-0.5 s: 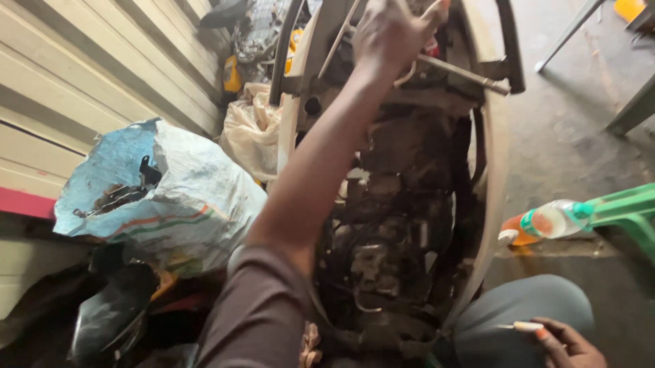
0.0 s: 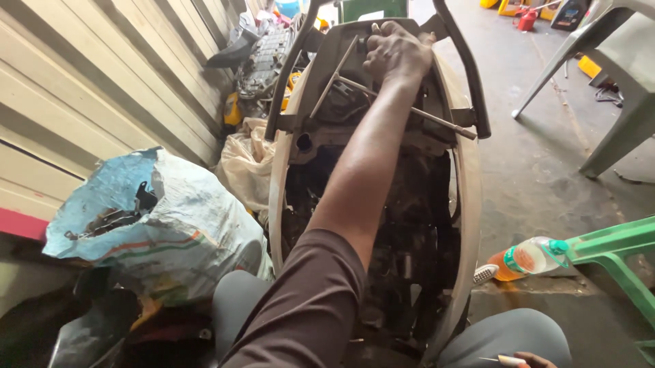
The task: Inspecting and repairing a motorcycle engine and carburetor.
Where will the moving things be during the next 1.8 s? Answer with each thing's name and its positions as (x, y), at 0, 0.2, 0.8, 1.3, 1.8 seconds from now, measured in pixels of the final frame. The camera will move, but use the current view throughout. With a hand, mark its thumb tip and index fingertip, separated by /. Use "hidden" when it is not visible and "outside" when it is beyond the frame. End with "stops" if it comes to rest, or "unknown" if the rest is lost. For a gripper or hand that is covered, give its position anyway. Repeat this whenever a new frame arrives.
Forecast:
silver metal carburetor: (397, 39) (403, 38) (365, 214) (406, 356) (399, 364)
cylindrical throttle slide with needle: (510, 361) outside outside (514, 367) outside
left hand: (429, 34)/(382, 29) (413, 43)/(400, 27) (343, 205)/(340, 188) (401, 341)/(402, 308) (395, 361)/(407, 335)
right hand: (518, 356)/(514, 347) (529, 353)/(526, 344) outside outside outside

